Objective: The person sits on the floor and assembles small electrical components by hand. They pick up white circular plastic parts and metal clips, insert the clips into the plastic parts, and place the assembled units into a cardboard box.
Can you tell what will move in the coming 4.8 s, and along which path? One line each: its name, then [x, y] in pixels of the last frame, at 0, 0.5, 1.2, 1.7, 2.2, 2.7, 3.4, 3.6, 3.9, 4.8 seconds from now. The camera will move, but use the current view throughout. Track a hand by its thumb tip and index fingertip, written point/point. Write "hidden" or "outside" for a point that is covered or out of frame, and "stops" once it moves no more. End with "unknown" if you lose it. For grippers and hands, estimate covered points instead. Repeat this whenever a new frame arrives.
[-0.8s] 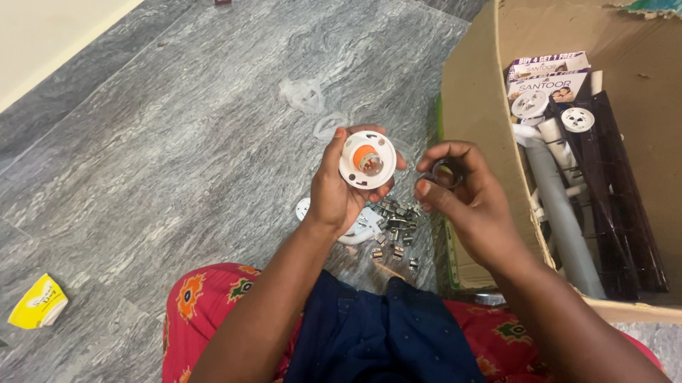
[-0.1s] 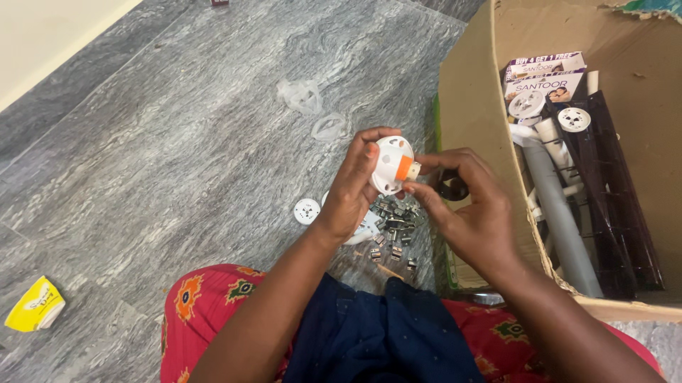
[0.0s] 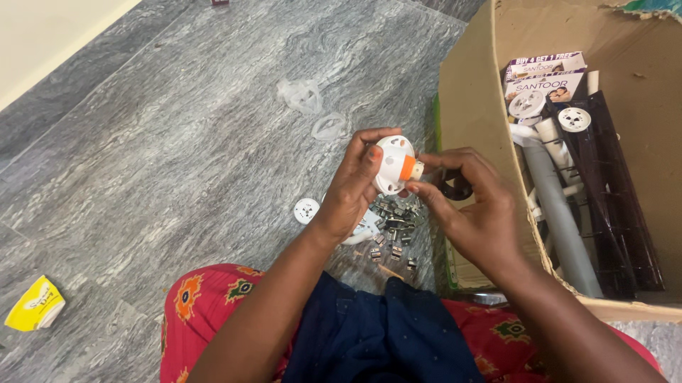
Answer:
white bulb holder with orange socket: [396, 166] [402, 164] [391, 171] [400, 171] [395, 177] [420, 176] [408, 182] [406, 181] [401, 179] [409, 153]
black plastic collar ring: [455, 185] [463, 183] [462, 185] [460, 187] [438, 202] [447, 196] [454, 183] stops
left hand: [371, 150]/[394, 135] [389, 172]/[395, 133] [384, 156]/[396, 143] [392, 178]/[396, 143] [391, 161]/[403, 149] [392, 173]/[409, 140] [391, 165]/[411, 151] [387, 161]/[409, 151] [371, 149]/[403, 149] [399, 171]/[396, 153]
right hand: [410, 188]/[426, 161] [422, 188]/[430, 162] [414, 186]/[421, 172] [417, 195]/[423, 174] [408, 190]/[418, 176] [448, 180]/[431, 170] [425, 198]/[428, 172] [427, 195]/[425, 177] [423, 194]/[429, 170] [411, 186]/[432, 154]

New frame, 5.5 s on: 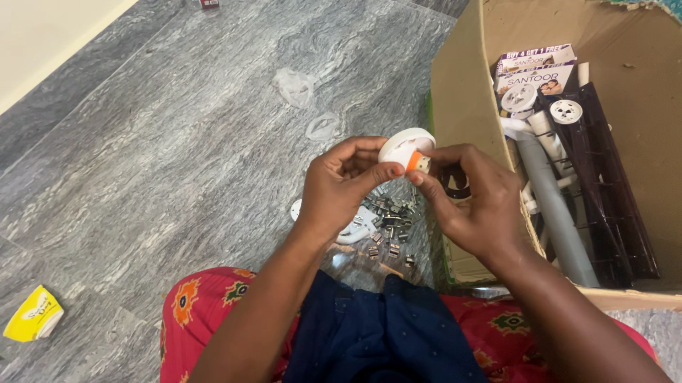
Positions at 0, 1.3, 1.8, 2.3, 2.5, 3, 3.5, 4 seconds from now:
white bulb holder with orange socket: [407, 153] [390, 150] [392, 158] [381, 152] [386, 157] [390, 163] [392, 160] [392, 166]
black plastic collar ring: [455, 182] [447, 185] [449, 177] [426, 158] [421, 164] [412, 169] [414, 167] [418, 170]
left hand: [397, 169]/[393, 147] [387, 158]/[381, 139] [384, 157]/[380, 145] [379, 150]/[370, 146] [384, 155]/[376, 151] [383, 158]/[369, 140] [385, 158]/[379, 132] [389, 163]/[370, 134]
right hand: [415, 176]/[431, 155] [403, 190]/[425, 150] [411, 180]/[421, 159] [421, 176]/[429, 140] [421, 184]/[417, 146] [411, 188]/[419, 153] [410, 186]/[425, 159] [413, 184]/[429, 164]

